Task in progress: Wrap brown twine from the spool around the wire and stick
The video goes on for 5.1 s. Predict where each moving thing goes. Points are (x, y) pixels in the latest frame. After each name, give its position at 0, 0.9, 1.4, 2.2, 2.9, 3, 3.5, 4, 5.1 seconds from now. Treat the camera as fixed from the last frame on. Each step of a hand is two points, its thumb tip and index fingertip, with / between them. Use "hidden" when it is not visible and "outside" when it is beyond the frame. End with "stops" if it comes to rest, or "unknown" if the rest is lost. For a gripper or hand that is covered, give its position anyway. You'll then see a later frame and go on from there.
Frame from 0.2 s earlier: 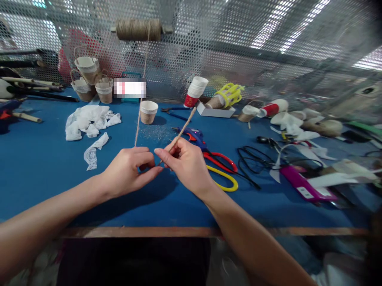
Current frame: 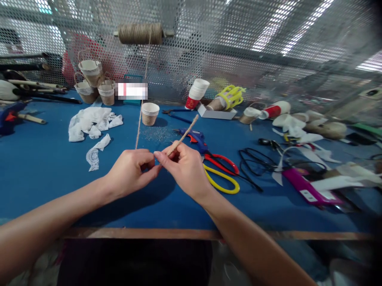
left hand: (159, 165)/(149, 174) (150, 163)/(151, 168) (152, 165)/(154, 172) (160, 168)/(151, 175) (155, 159)/(143, 170) (154, 157)/(144, 169) (151, 163)/(153, 167) (152, 162)/(154, 168) (153, 161)/(148, 170)
right hand: (156, 152)/(164, 158) (162, 149)/(166, 153) (164, 147)/(170, 151) (160, 146)/(169, 155) (158, 150)/(160, 153) (161, 147)/(163, 151) (163, 145)/(168, 150) (161, 146)/(171, 155) (154, 154)/(154, 157)

